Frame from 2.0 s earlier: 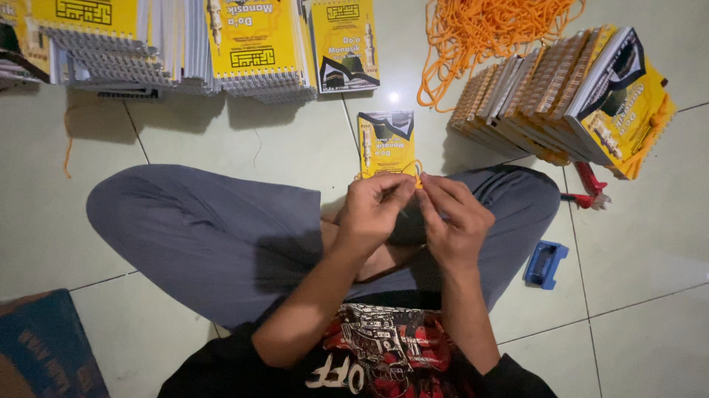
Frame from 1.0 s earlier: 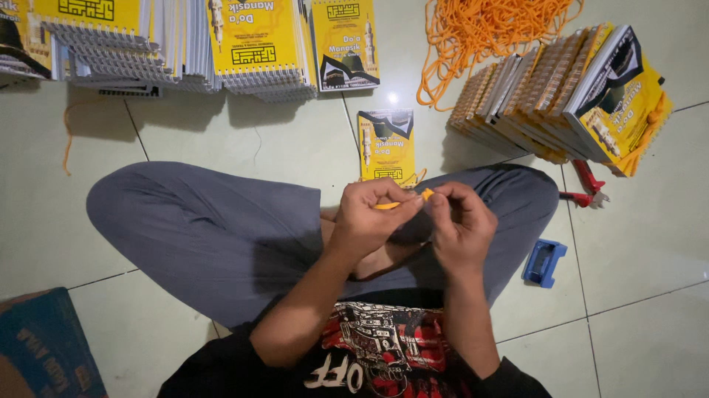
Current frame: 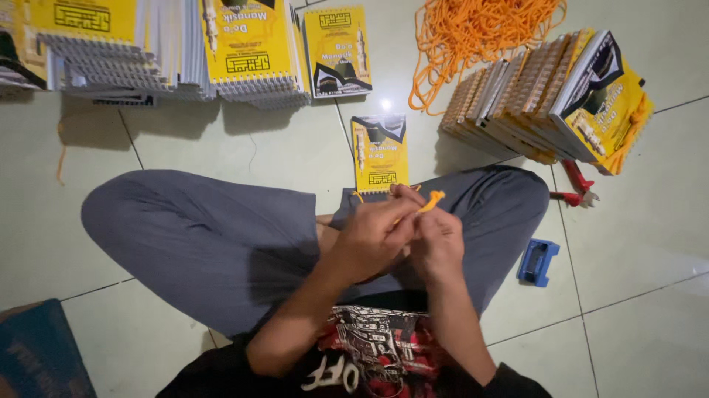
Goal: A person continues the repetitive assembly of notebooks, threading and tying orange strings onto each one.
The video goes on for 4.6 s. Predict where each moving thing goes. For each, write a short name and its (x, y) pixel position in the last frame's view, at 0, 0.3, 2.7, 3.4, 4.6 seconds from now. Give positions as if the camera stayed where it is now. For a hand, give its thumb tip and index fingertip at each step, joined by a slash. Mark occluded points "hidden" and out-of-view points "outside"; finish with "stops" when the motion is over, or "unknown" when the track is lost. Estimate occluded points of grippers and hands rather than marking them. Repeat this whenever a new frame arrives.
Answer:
yellow spiral notebook: (380, 154) (380, 154) (258, 201) (318, 164) (461, 260)
orange string: (429, 205) (435, 222) (448, 193) (410, 210) (476, 204)
left hand: (417, 220)/(425, 227) (423, 246)/(408, 258) (361, 235)/(344, 225) (298, 139)/(285, 132) (458, 233)/(465, 219)
right hand: (423, 214)/(404, 216) (450, 209)/(433, 206) (702, 24)/(667, 56) (453, 261)/(451, 268) (476, 210)/(480, 210)

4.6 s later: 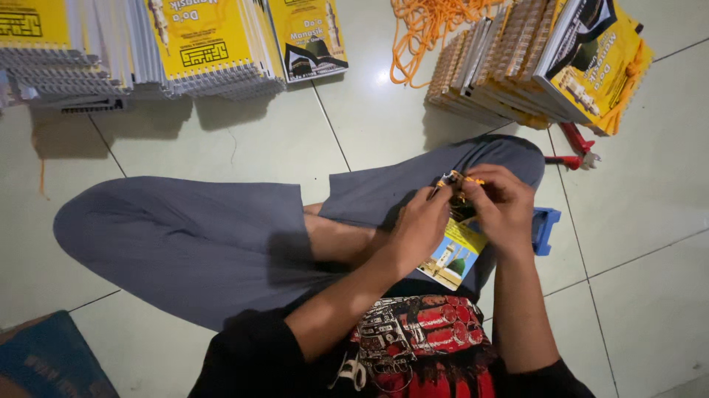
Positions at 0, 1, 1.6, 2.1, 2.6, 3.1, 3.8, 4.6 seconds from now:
yellow spiral notebook: (452, 241) (450, 247) (453, 241) (452, 242) (450, 242) (452, 240) (449, 237) (452, 267)
orange string: (465, 180) (458, 209) (473, 197) (462, 195) (463, 207) (467, 196) (454, 197) (499, 230)
left hand: (449, 212)/(455, 197) (451, 210)/(457, 205) (451, 204)/(464, 195) (449, 203)/(461, 194) (449, 206)/(459, 201) (447, 202)/(456, 197) (446, 201)/(446, 177) (460, 213)/(457, 203)
right hand: (464, 188)/(468, 187) (463, 231)/(463, 222) (489, 195)/(487, 196) (461, 212)/(465, 206) (460, 231)/(464, 219) (472, 202)/(481, 188) (466, 198)/(486, 185) (512, 274)/(515, 232)

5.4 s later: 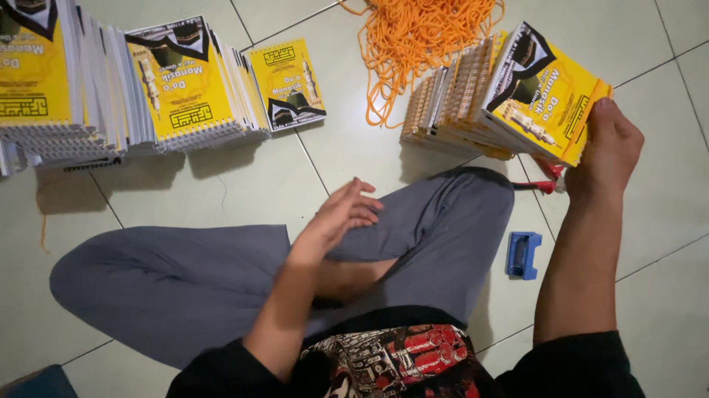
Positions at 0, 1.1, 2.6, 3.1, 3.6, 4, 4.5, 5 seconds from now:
yellow spiral notebook: (287, 85) (287, 85) (287, 85) (287, 85) (287, 85) (287, 85) (285, 85) (349, 112)
orange string: hidden hidden (373, 204) (251, 348) (309, 253) (370, 289) (382, 233) (379, 232)
left hand: (359, 184)/(375, 197) (449, 59)/(439, 38) (348, 341)/(339, 349) unknown
right hand: (601, 104)/(586, 99) (662, 103)/(573, 71) (350, 300)/(339, 280) (497, 330)/(524, 337) (516, 337)/(522, 330) (383, 254)/(379, 234) (428, 214)/(423, 216) (419, 203)/(404, 198)

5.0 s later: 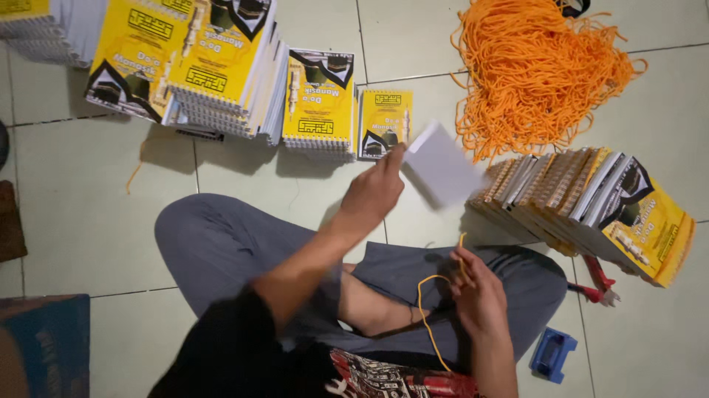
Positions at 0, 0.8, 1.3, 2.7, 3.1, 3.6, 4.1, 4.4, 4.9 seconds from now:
yellow spiral notebook: (441, 166) (370, 291) (374, 274) (360, 265) (358, 266) (358, 266) (358, 276) (365, 317) (313, 307)
orange string: (427, 280) (398, 244) (416, 327) (428, 276) (421, 273) (405, 279) (418, 272) (446, 238) (445, 312)
left hand: (394, 181)/(401, 154) (293, 265)/(347, 247) (352, 280)/(370, 245) (348, 256)/(364, 238) (346, 257)/(362, 240) (346, 261)/(368, 235) (348, 273)/(375, 237) (358, 320)/(397, 292) (309, 309)/(340, 295)
right hand: (475, 266)/(459, 256) (393, 297)/(387, 260) (442, 316)/(430, 270) (459, 234)/(465, 233) (439, 236)/(442, 236) (412, 241)/(415, 240) (453, 231)/(462, 224) (437, 244)/(446, 234) unknown

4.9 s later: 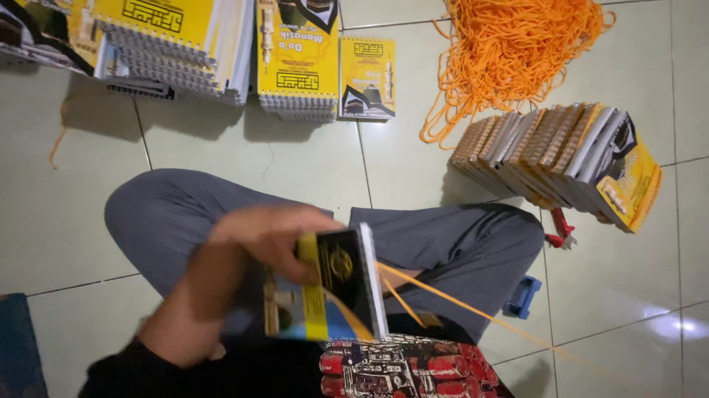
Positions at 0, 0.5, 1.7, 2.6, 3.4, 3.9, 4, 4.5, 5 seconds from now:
yellow spiral notebook: (327, 287) (337, 237) (345, 195) (342, 218) (350, 220) (358, 220) (359, 217) (358, 215) (363, 213)
orange string: (435, 271) (426, 298) (418, 255) (432, 238) (411, 197) (425, 204) (420, 197) (414, 193) (426, 190)
left hand: (318, 288)/(347, 269) (325, 249)/(352, 222) (337, 200)/(351, 168) (324, 213)/(349, 191) (333, 218)/(356, 194) (341, 217)/(359, 179) (340, 215)/(359, 177) (343, 217)/(359, 188) (348, 216)/(359, 186)

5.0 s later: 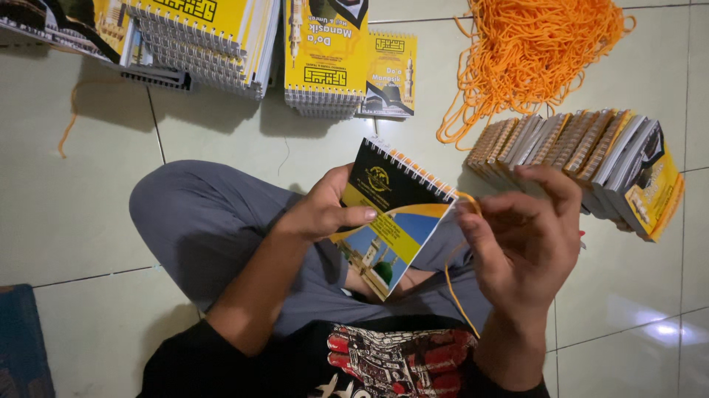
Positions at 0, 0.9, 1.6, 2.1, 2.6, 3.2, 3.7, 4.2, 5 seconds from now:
yellow spiral notebook: (391, 219) (398, 220) (410, 223) (468, 168) (471, 109) (498, 166) stops
orange string: (466, 200) (454, 198) (426, 180) (482, 166) (447, 182) (482, 188) (515, 203) (493, 206) (474, 161)
left hand: (375, 221)/(385, 191) (382, 223)/(392, 193) (390, 229)/(404, 192) (448, 128)/(462, 131) (307, 284)/(308, 266) (484, 205)/(472, 209) (408, 155)/(415, 165) (453, 155)/(470, 172) (468, 172)/(465, 161)
right hand: (468, 218)/(488, 210) (468, 218)/(470, 199) (429, 230)/(449, 171) (462, 178)/(475, 157) (463, 144)/(476, 129) (481, 216)/(468, 215) (631, 266)/(611, 269) (548, 190)/(549, 195) (479, 188)/(485, 183)

